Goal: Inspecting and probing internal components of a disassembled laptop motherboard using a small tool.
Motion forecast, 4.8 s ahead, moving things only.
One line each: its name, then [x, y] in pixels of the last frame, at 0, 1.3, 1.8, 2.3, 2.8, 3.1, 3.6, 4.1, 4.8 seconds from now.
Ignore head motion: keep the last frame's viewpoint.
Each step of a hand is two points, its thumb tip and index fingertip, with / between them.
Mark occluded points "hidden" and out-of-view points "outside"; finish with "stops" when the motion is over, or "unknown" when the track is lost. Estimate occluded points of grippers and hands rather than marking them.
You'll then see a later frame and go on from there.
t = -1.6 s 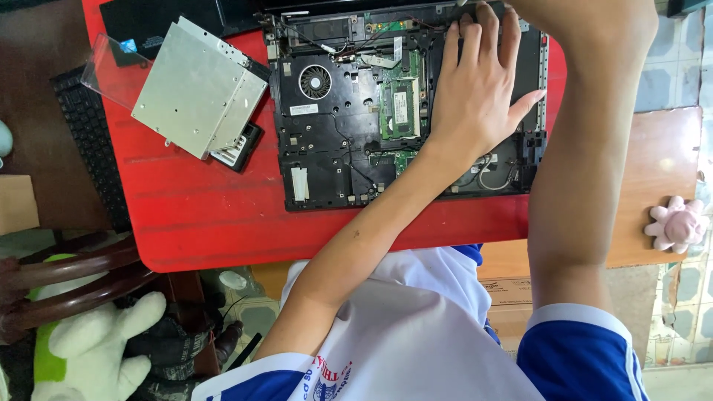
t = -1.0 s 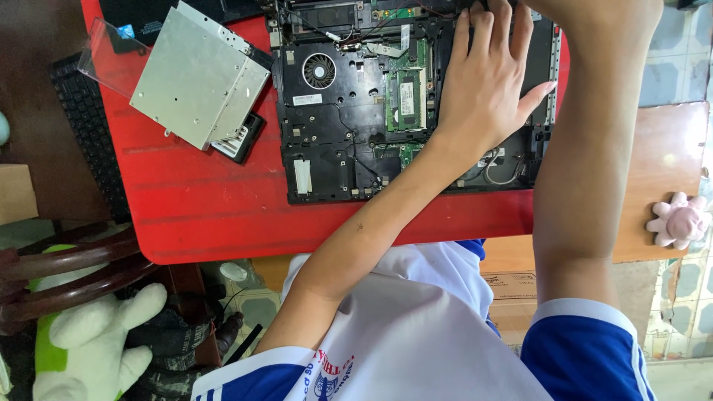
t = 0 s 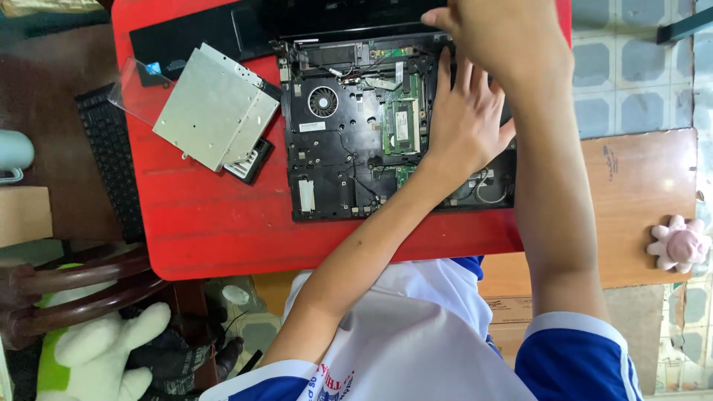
left hand: [524, 116]/[500, 63] [526, 109]/[499, 51] [524, 109]/[498, 54] [523, 110]/[499, 53] [512, 114]/[494, 61] [499, 105]/[501, 53] [499, 104]/[505, 51] [494, 107]/[503, 54] [500, 105]/[502, 53]
right hand: [431, 18]/[468, 27] [452, 19]/[465, 26] [458, 12]/[475, 30] [460, 13]/[476, 30] [469, 33]/[461, 29] [461, 23]/[458, 15] [462, 30]/[459, 19] [449, 20]/[452, 6] [455, 31]/[454, 11]

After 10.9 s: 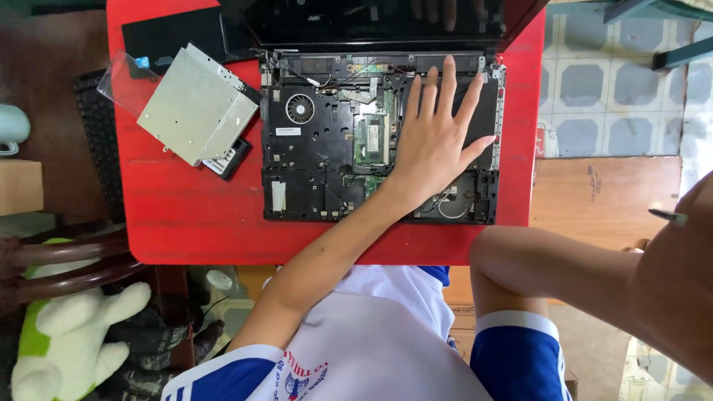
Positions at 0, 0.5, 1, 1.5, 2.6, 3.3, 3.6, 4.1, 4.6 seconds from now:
small white precision screwdriver: hidden hidden outside [665, 188] hidden hidden [675, 140] [659, 142] [649, 143]
left hand: [496, 137]/[481, 72] [497, 136]/[488, 72] [469, 142]/[475, 81] [466, 144]/[475, 82] [462, 146]/[466, 86] stops

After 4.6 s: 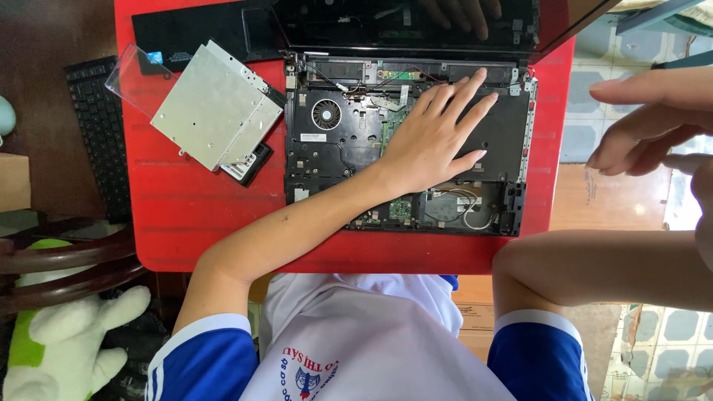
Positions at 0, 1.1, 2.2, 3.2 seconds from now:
small white precision screwdriver: [688, 163] [626, 160] [636, 150] [634, 148]
right hand: [670, 165]/[601, 89] [661, 155]/[576, 118] [578, 155]/[556, 132] [578, 150]/[553, 132]

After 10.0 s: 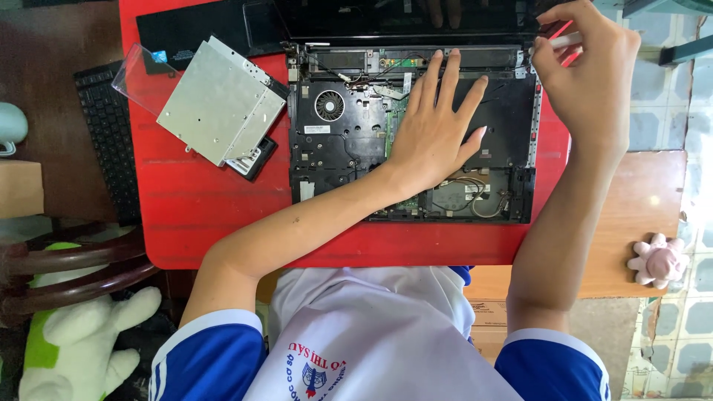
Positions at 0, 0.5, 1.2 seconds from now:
right hand: [542, 43]/[539, 28] [542, 24]/[541, 41] [555, 35]/[561, 41]

